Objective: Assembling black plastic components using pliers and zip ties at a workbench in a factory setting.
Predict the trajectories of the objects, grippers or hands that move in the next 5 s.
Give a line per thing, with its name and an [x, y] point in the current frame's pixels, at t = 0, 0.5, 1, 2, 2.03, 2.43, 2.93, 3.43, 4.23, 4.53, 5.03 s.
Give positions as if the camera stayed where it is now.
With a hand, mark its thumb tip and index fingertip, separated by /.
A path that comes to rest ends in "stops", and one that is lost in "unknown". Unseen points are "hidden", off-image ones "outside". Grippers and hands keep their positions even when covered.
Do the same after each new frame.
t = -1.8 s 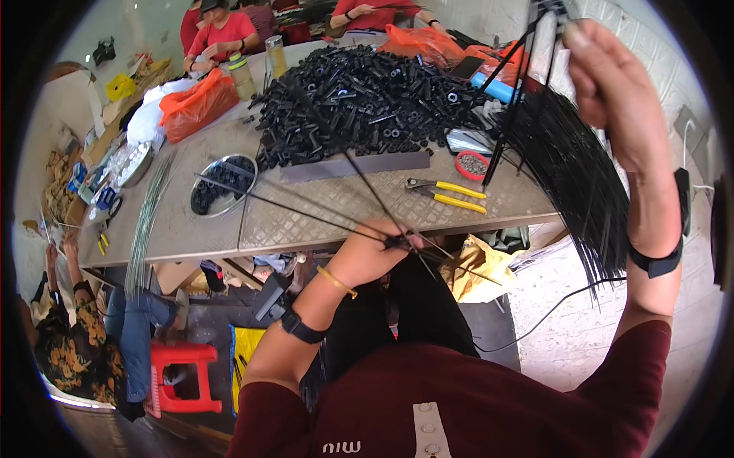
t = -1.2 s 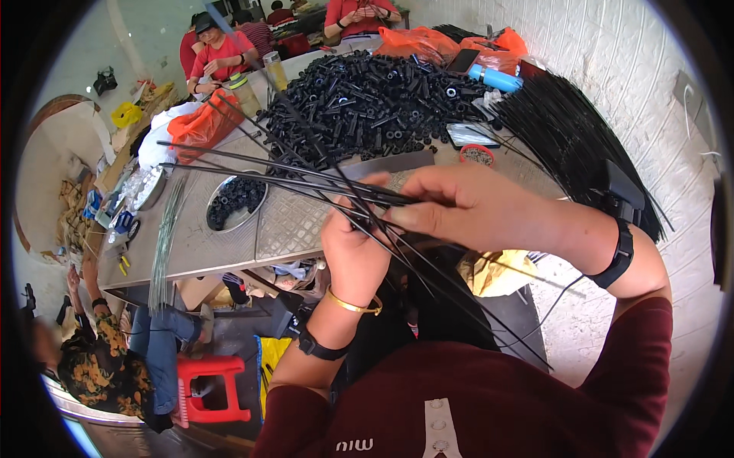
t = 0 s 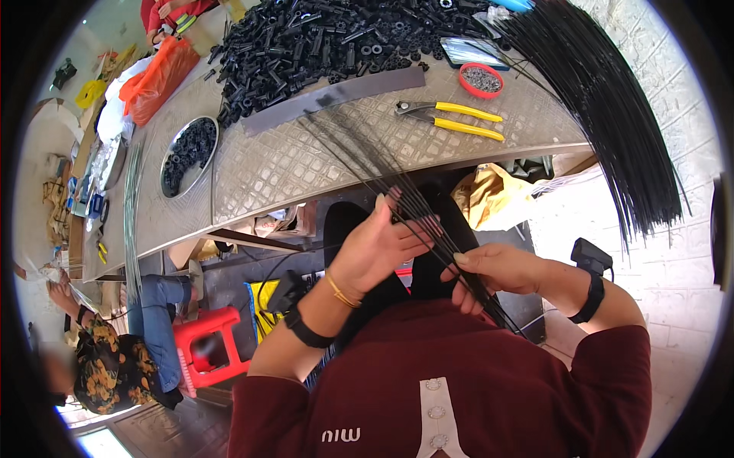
bundle of black umbrella ribs: [422, 223] [424, 218] [571, 203] [364, 130] [366, 133] [352, 124] [346, 115] [344, 152] [355, 101] [362, 88] [346, 84]
left hand: [390, 199]/[417, 197] [405, 201]/[437, 192] [608, 249]/[613, 224] [390, 177]/[400, 166] [392, 178]/[402, 168] [381, 170]/[392, 156] [369, 159]/[355, 118] [362, 179]/[356, 132] [325, 144]/[341, 121] [334, 140]/[349, 118] [337, 116]/[338, 89]
right hand: [462, 253]/[450, 279] [473, 240]/[449, 280] [655, 137]/[530, 126] [354, 42]/[337, 61] [350, 63]/[341, 74] [329, 87]/[307, 93] [317, 84]/[312, 97] [358, 202]/[329, 194] [436, 58]/[435, 52] [465, 56]/[465, 50] [466, 37]/[468, 35]

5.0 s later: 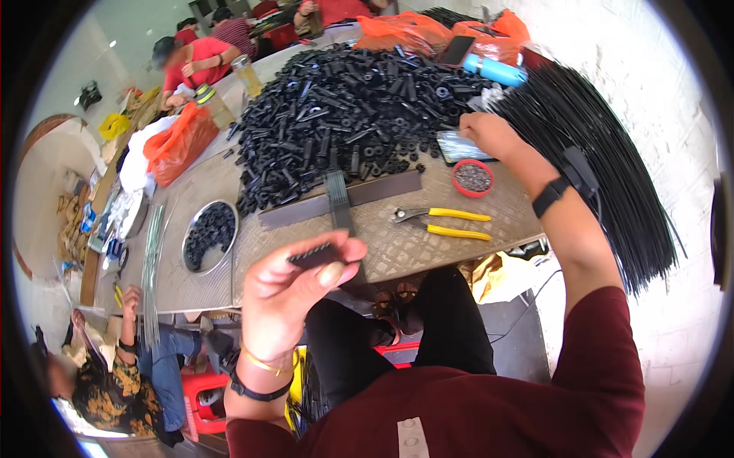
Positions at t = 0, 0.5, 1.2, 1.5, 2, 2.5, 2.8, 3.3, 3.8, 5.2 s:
bundle of black umbrella ribs: [342, 235] [334, 248] [324, 267] [325, 272] [327, 271] [324, 264] [330, 253] [343, 244] [347, 253] [355, 270]
thin silver wire: [461, 129] [349, 241] [343, 247] [335, 260] [335, 270] [332, 244] [314, 254] [313, 292] [307, 319] [388, 349]
thin silver wire: hidden hidden hidden hidden hidden hidden hidden hidden [455, 140] [342, 170]
right hand: [459, 132]/[462, 128] [391, 240]/[364, 233] [396, 243]/[371, 235] [390, 258]/[369, 250] [353, 325]/[338, 262] [358, 293]/[333, 229] [334, 290]/[317, 266] [339, 298]/[327, 279] [469, 149]/[469, 144] [361, 168]/[354, 167]

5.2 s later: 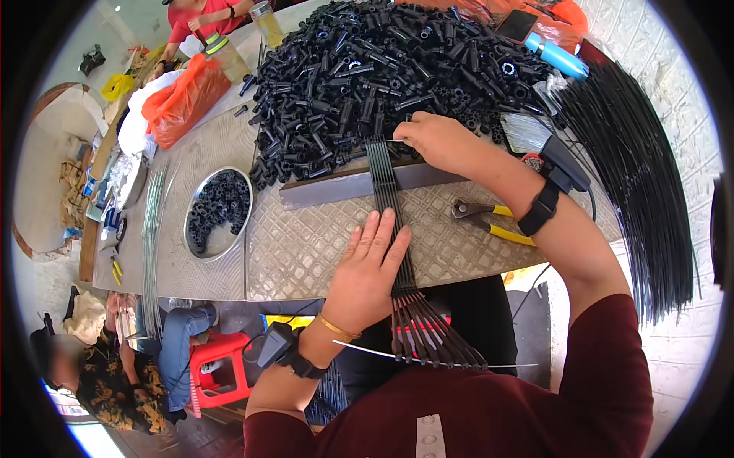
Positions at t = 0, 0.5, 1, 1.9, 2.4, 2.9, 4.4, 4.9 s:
bundle of black umbrella ribs: [400, 269] [399, 263] [398, 262] [397, 261] [401, 323] [402, 316] stops
thin silver wire: [434, 363] [418, 343] [399, 351] [365, 362] outside hidden hidden hidden
thin silver wire: hidden hidden hidden [527, 124] [448, 142] [402, 158] [376, 165] [374, 165]
right hand: [411, 142]/[401, 139] [387, 138]/[382, 131] [414, 141]/[417, 135] [540, 132]/[543, 131] [478, 141]/[478, 138] [424, 156]/[414, 155] [410, 155]/[401, 155] [405, 156]/[396, 156]

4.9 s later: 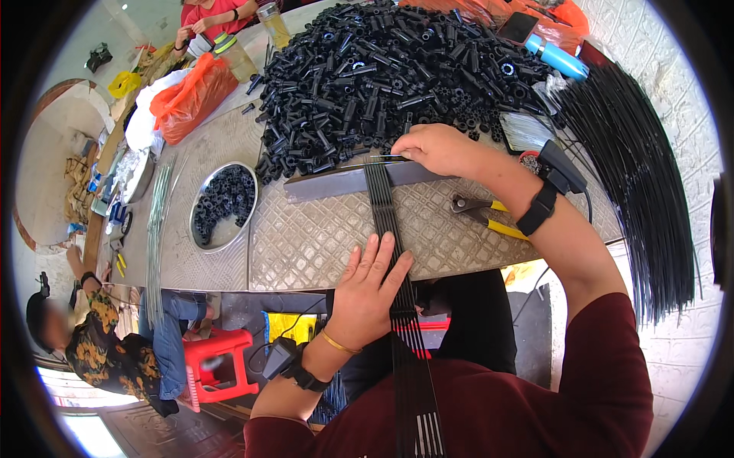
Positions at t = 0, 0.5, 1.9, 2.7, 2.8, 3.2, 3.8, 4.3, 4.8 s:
bundle of black umbrella ribs: [404, 303] [404, 305] [410, 262] [609, 433] [608, 444] [407, 423] [329, 373] [487, 370] [468, 351]
thin silver wire: hidden hidden hidden hidden hidden hidden hidden [491, 369] [475, 347]
thin silver wire: [376, 161] [372, 164] hidden hidden hidden hidden hidden hidden [473, 337]
left hand: [417, 304]/[409, 256] [417, 305]/[409, 255] [376, 214]/[406, 188] [417, 336]/[400, 297] [401, 333]/[386, 305] [284, 386]/[278, 391] [354, 420]/[391, 380] [481, 361]/[478, 360] [476, 360]/[479, 354]
right hand: [406, 153]/[397, 154] [398, 155]/[391, 154] [435, 342]/[411, 337] unknown

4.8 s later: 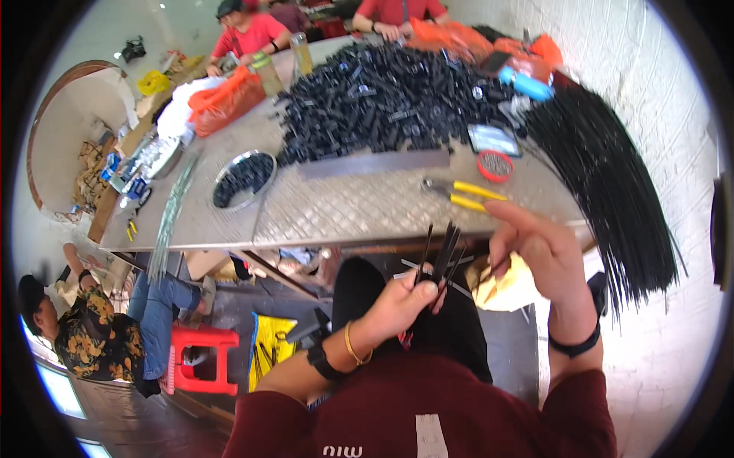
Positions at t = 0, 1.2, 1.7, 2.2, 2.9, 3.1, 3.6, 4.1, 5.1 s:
bundle of black umbrella ribs: [430, 281] [429, 300] [420, 313] [408, 297] [417, 312] [422, 304] [424, 297] [422, 302] [402, 313]
thin silver wire: [436, 277] [436, 261] [416, 246] [398, 241] [433, 257] [439, 258] [438, 253] [418, 243] [385, 243]
thin silver wire: [434, 267] [438, 255] [416, 240] [398, 236] [432, 252] [438, 253] [438, 250] [418, 238] [386, 234]
long black plastic runner sleeve: hidden hidden hidden hidden hidden hidden [343, 93] [358, 135] [340, 236]
left hand: [436, 283]/[442, 290] [441, 266]/[452, 280] [425, 249]/[435, 257] [414, 248]/[422, 250] [396, 267]/[402, 244] [348, 114]/[341, 114] [346, 103]/[343, 101] [358, 139]/[361, 130] [356, 227]/[362, 221]
right hand: [507, 260]/[484, 193] [550, 338]/[512, 339] [445, 236]/[446, 242] [422, 230]/[426, 232] [423, 286]/[413, 287] [428, 284]/[420, 285] [429, 276]/[423, 282] [420, 268]/[411, 273] [391, 272]/[388, 279]

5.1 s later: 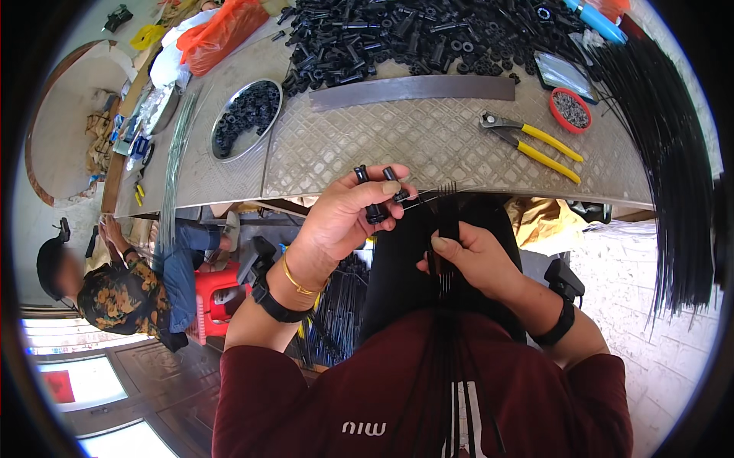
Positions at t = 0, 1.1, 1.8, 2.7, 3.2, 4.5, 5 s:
thin silver wire: [429, 199] [431, 198] [430, 202] [449, 200] [445, 198] [430, 201] [428, 197]
short black plastic notch cap: [395, 183] [412, 181] [413, 191] [396, 199] [382, 193] [385, 178] [401, 177]
left hand: [392, 184]/[400, 173] [408, 189]/[413, 175] [404, 206]/[411, 185] [417, 216]/[411, 202] [405, 196]/[406, 192] [390, 177]/[388, 180] [401, 184]/[404, 186]

